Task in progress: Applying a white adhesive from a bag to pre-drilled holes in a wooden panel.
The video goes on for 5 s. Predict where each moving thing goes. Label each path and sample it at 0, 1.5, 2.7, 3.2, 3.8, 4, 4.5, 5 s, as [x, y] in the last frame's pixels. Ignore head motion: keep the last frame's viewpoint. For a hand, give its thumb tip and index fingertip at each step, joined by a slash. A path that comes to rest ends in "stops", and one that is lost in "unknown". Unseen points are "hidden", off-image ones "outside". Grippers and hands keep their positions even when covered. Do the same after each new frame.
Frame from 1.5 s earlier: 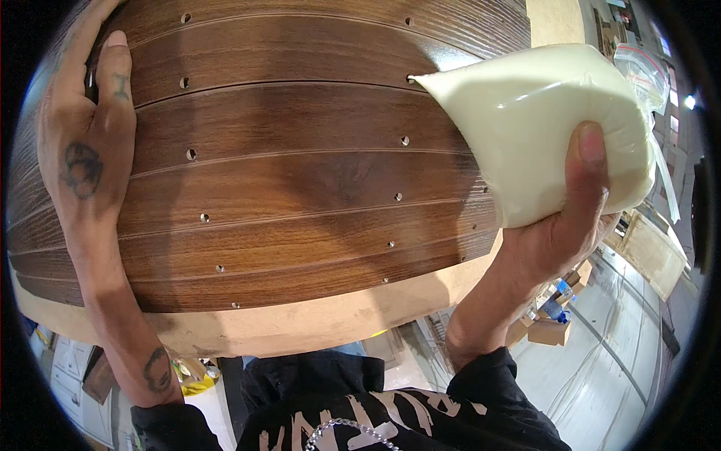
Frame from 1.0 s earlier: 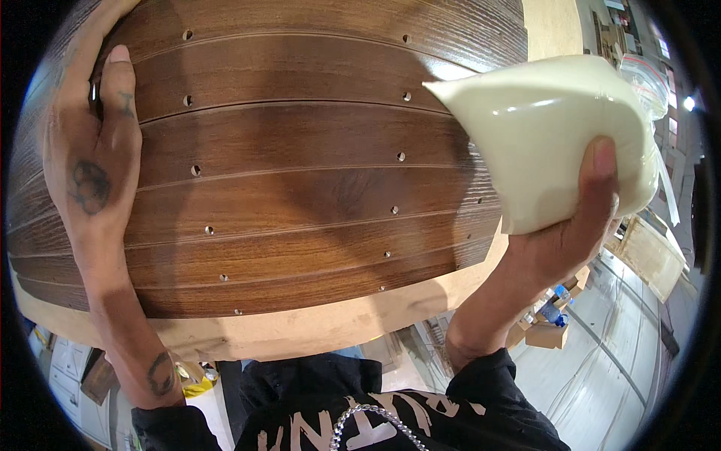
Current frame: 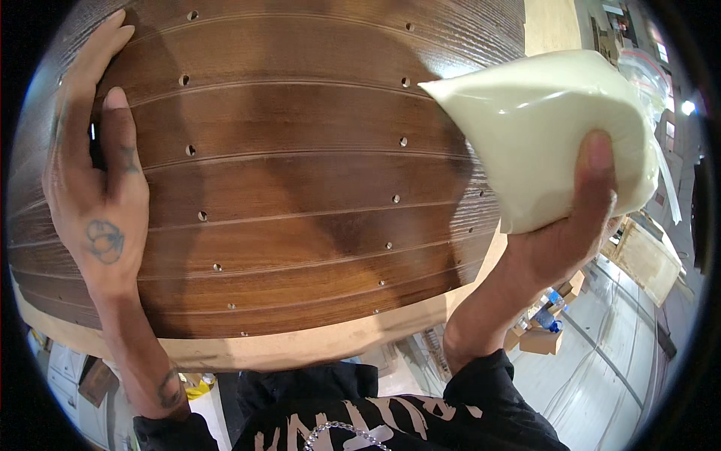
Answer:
plastic bag of white glue: [552, 133] [542, 31] [608, 147] [585, 101] [540, 12] [539, 18] [533, 12] [600, 153]
left hand: [123, 102]/[132, 43] [121, 99]/[139, 42] [119, 106]/[129, 48] [117, 117]/[122, 64] [118, 124]/[120, 73] [119, 130]/[120, 78] [118, 129]/[119, 80] [123, 106]/[128, 51]
right hand: [596, 130]/[596, 101] [575, 1]/outside [652, 159]/[614, 114] [639, 122]/[594, 87] outside/[562, 29] outside/[569, 39] [519, 4]/[563, 25] [647, 162]/[612, 136]

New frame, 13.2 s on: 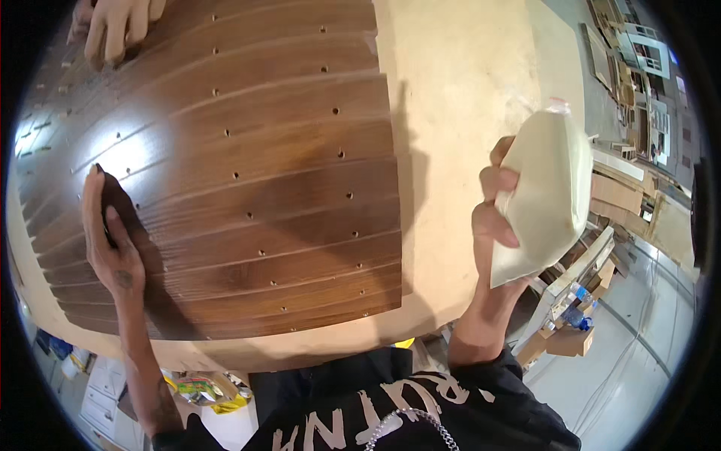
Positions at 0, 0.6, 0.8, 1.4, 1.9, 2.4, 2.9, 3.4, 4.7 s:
plastic bag of white glue: [546, 192] [510, 141] [486, 123] [456, 111] [469, 107] [453, 75] [434, 60] [451, 41] [613, 264]
right hand: [575, 218]/[559, 146] [566, 150]/[526, 107] [530, 126]/[510, 96] [458, 139]/[488, 91] [466, 128]/[482, 92] [452, 92]/[479, 65] [424, 69]/[453, 43] [455, 43]/[480, 32] [626, 233]/[624, 197]

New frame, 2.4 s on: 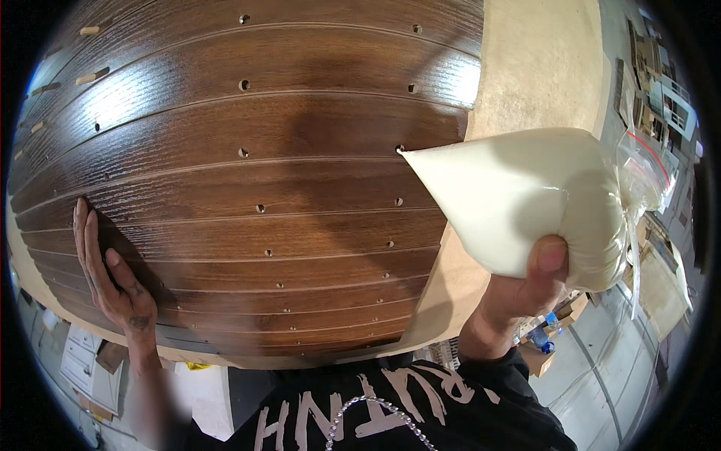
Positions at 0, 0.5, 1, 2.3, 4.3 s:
plastic bag of white glue: [535, 201] [531, 195] [556, 173] [577, 376] outside
left hand: [108, 255]/[91, 209] [107, 255]/[90, 211] [106, 255]/[90, 213] [114, 239]/[99, 201] unknown
right hand: [534, 258]/[557, 177] [526, 239]/[550, 159] [568, 222]/[579, 154] [598, 351]/[605, 350] outside/[165, 450]

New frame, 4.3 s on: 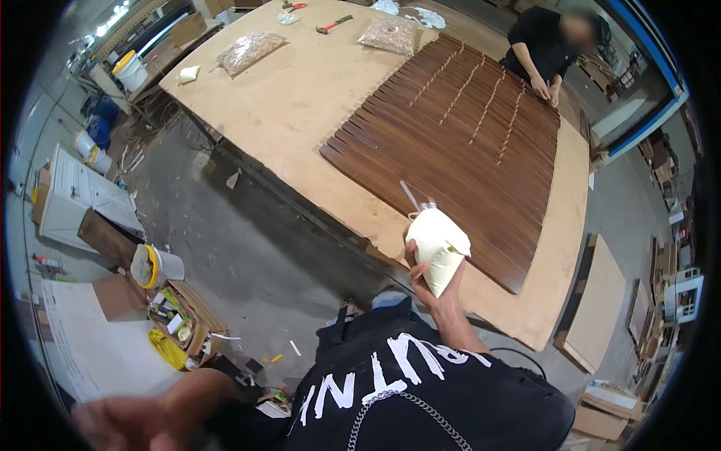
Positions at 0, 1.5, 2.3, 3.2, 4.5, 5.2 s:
plastic bag of white glue: [437, 246] [338, 115] [342, 175] [396, 238] [377, 177] [234, 74]
right hand: [460, 239]/[428, 223] [355, 117]/[345, 104] [352, 188]/[351, 163] [413, 249]/[409, 221] [390, 185]/[388, 163] [251, 76]/[242, 77]

